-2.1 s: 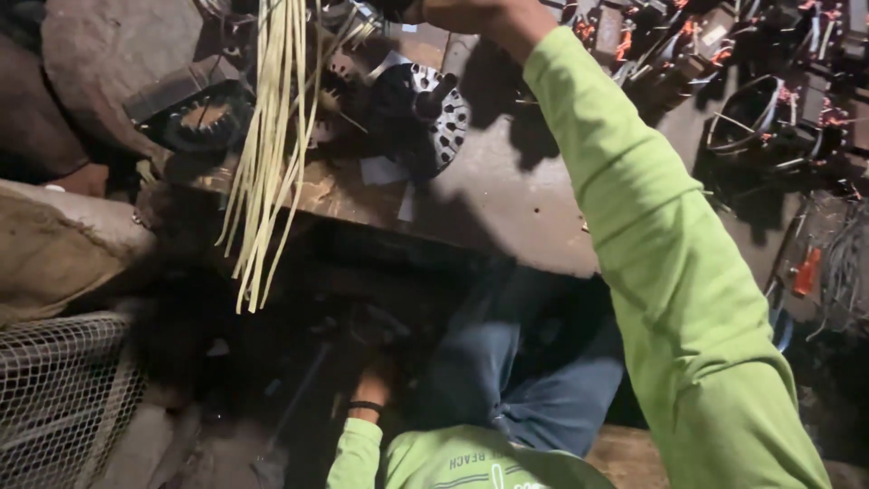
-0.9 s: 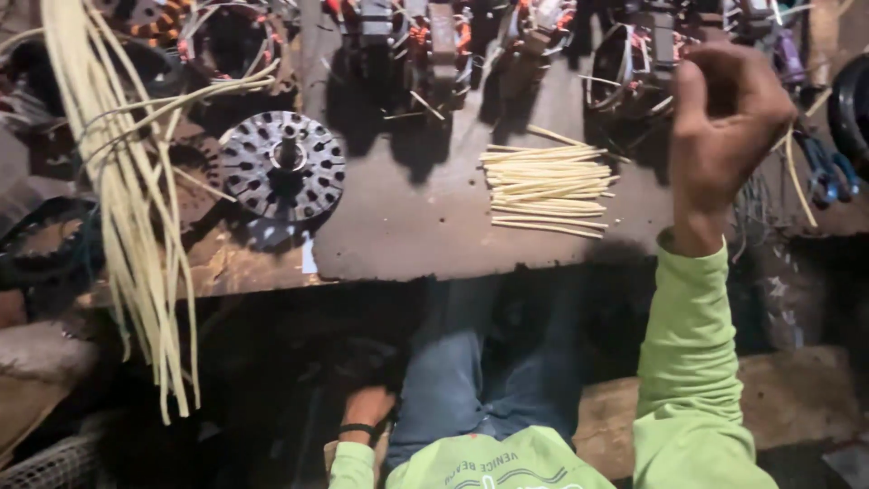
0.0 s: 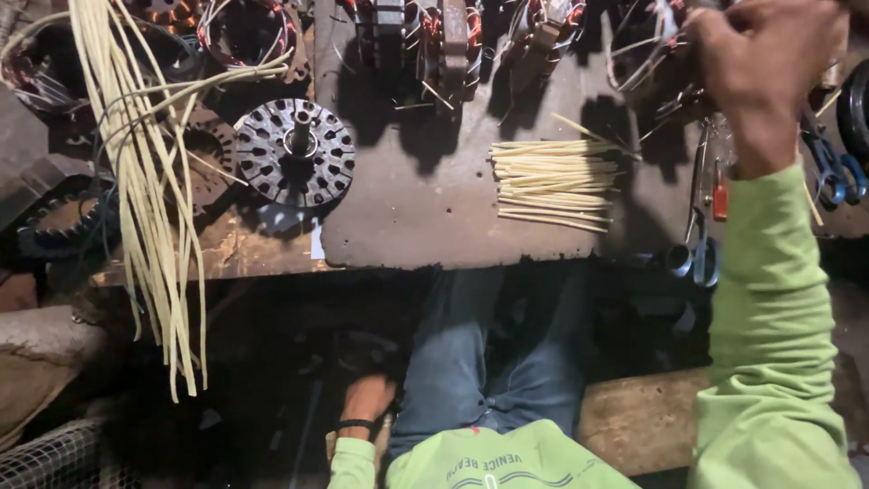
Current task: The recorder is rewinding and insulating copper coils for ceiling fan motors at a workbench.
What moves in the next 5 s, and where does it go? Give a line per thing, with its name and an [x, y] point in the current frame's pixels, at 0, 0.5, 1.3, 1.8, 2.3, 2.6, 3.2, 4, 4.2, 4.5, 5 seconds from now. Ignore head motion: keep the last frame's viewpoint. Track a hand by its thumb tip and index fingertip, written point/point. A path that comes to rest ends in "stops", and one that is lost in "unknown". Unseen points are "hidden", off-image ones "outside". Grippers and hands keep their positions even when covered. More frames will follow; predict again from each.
copper-wound fan stator: [668, 49] [500, 167] [408, 224] [408, 224] [408, 224] [408, 224] [408, 224] [383, 206] stops
left hand: [392, 385]/[383, 389] [392, 368]/[394, 358] [438, 336]/[439, 306] [491, 301]/[484, 262] [469, 342]/[480, 332] [440, 289]/[465, 289] [391, 283]/[372, 261] [465, 222]/[482, 200] [465, 218]/[485, 194] [463, 222]/[486, 198] [461, 221]/[486, 202]
right hand: [708, 33]/[718, 44] [580, 163]/[578, 182] [451, 277]/[432, 248] [781, 290]/[771, 265] [463, 307]/[457, 296] [489, 341]/[488, 331] [510, 224]/[496, 196] [600, 191]/[595, 170] [516, 209]/[515, 194] [533, 224]/[534, 208] [528, 221]/[525, 194]

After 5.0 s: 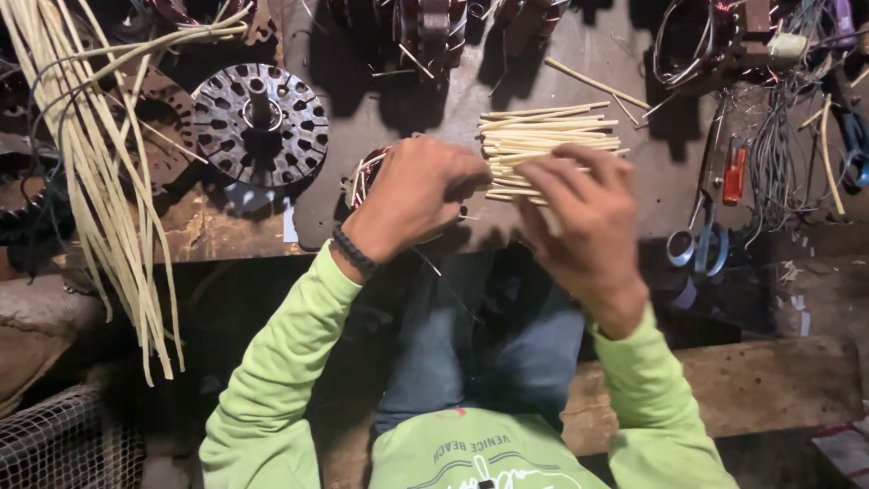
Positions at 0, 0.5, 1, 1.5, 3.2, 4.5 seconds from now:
copper-wound fan stator: [372, 179] [368, 180] [398, 183] stops
large steel scissors with blue handles: [703, 208] [703, 208] [703, 208] [703, 208] [703, 208] [681, 247]
thin grey-blue lead wires: hidden hidden hidden [837, 124] hidden [505, 304]
left hand: [459, 193]/[486, 172] [457, 190]/[480, 174] [360, 228]/[361, 214] [561, 330]/[584, 304] [686, 475]/[693, 469] [485, 319]/[498, 314]
right hand: [530, 194]/[528, 164] [692, 178]/[692, 172] [753, 189]/[770, 178] [857, 156]/[861, 143] unknown

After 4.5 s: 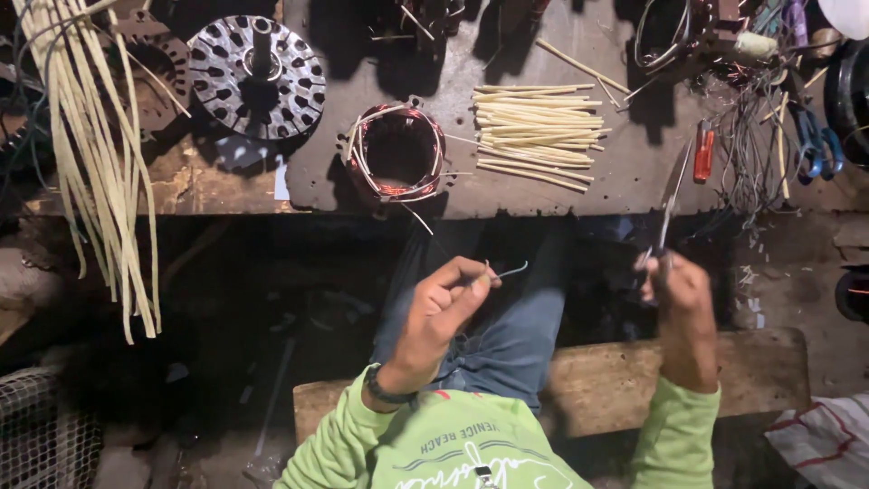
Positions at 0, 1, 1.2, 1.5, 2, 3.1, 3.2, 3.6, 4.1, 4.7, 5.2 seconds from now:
large steel scissors with blue handles: [665, 234] [522, 299] [528, 298] [543, 291] [530, 303] [525, 292] [524, 291] [526, 292] [547, 290] [522, 293] [533, 286]
thin grey-blue lead wires: [502, 273] [470, 265] [466, 270] [487, 268] [495, 239] [475, 266] [475, 266] [475, 256] [492, 233] [480, 246] [482, 257]
left hand: [483, 286]/[495, 283] [477, 272]/[486, 266] [476, 275]/[487, 264] [482, 271]/[488, 263] [478, 260]/[486, 252] [470, 276]/[485, 270] [470, 275]/[484, 271] [480, 261]/[494, 265] [483, 249]/[481, 239] [479, 255]/[486, 251] [484, 256]/[494, 251]
right hand: [650, 263]/[638, 263] [512, 358]/[545, 337] [510, 347]/[545, 329] [519, 343]/[549, 334] [514, 369]/[543, 335] [516, 337]/[545, 311] [520, 329]/[547, 311] [526, 324]/[540, 316] [521, 344]/[553, 316] [507, 347]/[543, 322] [533, 322]/[551, 307]

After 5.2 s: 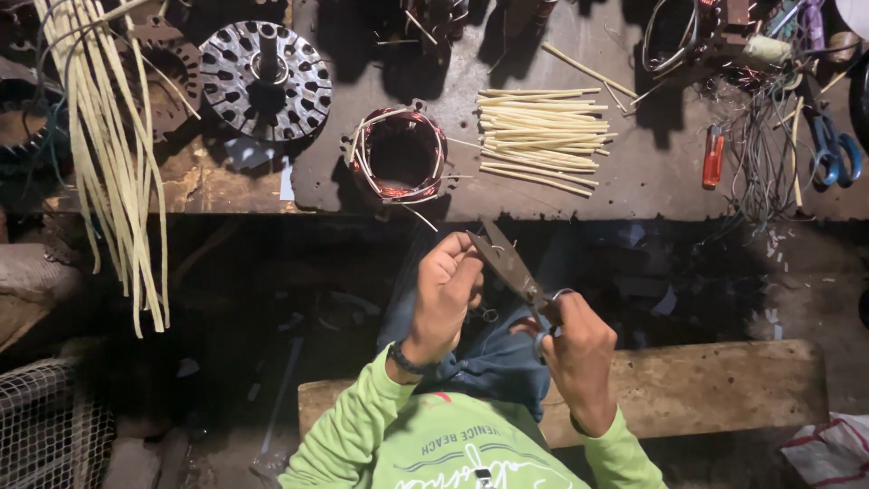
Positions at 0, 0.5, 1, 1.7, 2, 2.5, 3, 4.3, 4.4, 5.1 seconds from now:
large steel scissors with blue handles: [525, 288] [576, 274] [537, 293] [591, 284] [700, 206] [708, 174] stops
thin grey-blue lead wires: [478, 258] [509, 250] [503, 251] [525, 249] [518, 250] [480, 254] [321, 390] [415, 264] [415, 264] [415, 280]
left hand: [480, 258]/[490, 253] [498, 252]/[504, 258] [504, 258]/[513, 243] [510, 261]/[519, 251] [508, 271]/[510, 240] [477, 277]/[488, 278] [109, 408]/[95, 377] [416, 276]/[420, 271] [406, 271]/[414, 267] [409, 280]/[415, 290]
right hand: [529, 324]/[547, 309] [540, 315]/[548, 316] [511, 344]/[554, 324] [560, 318]/[567, 321] [666, 245]/[674, 244] [511, 321]/[494, 302] [451, 423]/[456, 424] [426, 264]/[433, 260] [427, 266]/[436, 260] [435, 274]/[427, 266]

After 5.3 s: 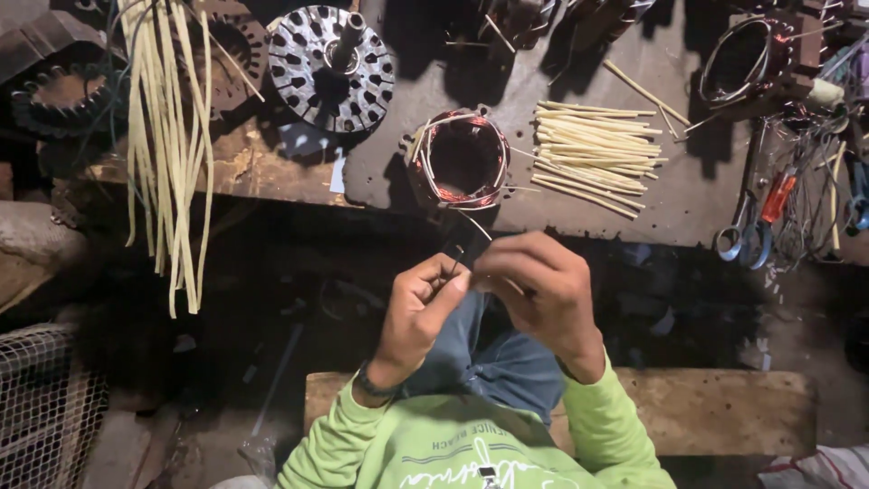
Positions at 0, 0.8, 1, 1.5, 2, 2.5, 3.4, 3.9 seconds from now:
thin grey-blue lead wires: [464, 272] [479, 247] [481, 247] [477, 246] [476, 243] [470, 254] [449, 259] [450, 260]
left hand: [463, 278]/[467, 290] [470, 249]/[478, 249] [475, 246]/[479, 246] [476, 243]/[480, 240] [475, 244]/[476, 240] [472, 248]/[475, 246] [447, 283]/[457, 246] [444, 263]/[446, 244]
right hand: [480, 278]/[490, 261] [499, 261]/[496, 252] [498, 263]/[495, 254] [492, 267]/[490, 258] [497, 246]/[497, 233] [482, 269]/[481, 256] [461, 230]/[462, 210] [460, 271]/[456, 259]

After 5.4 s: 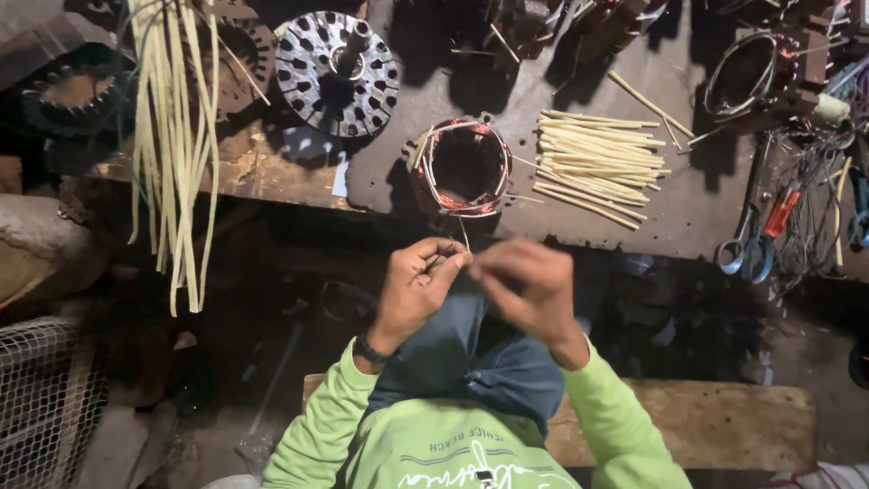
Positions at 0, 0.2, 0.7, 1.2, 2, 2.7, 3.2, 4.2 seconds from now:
right hand: [480, 271]/[477, 259] [489, 263]/[485, 251] [480, 283]/[477, 267] [489, 253]/[489, 244] [489, 250]/[490, 242] [480, 271]/[480, 260] [494, 253]/[494, 242] [485, 270]/[484, 258]

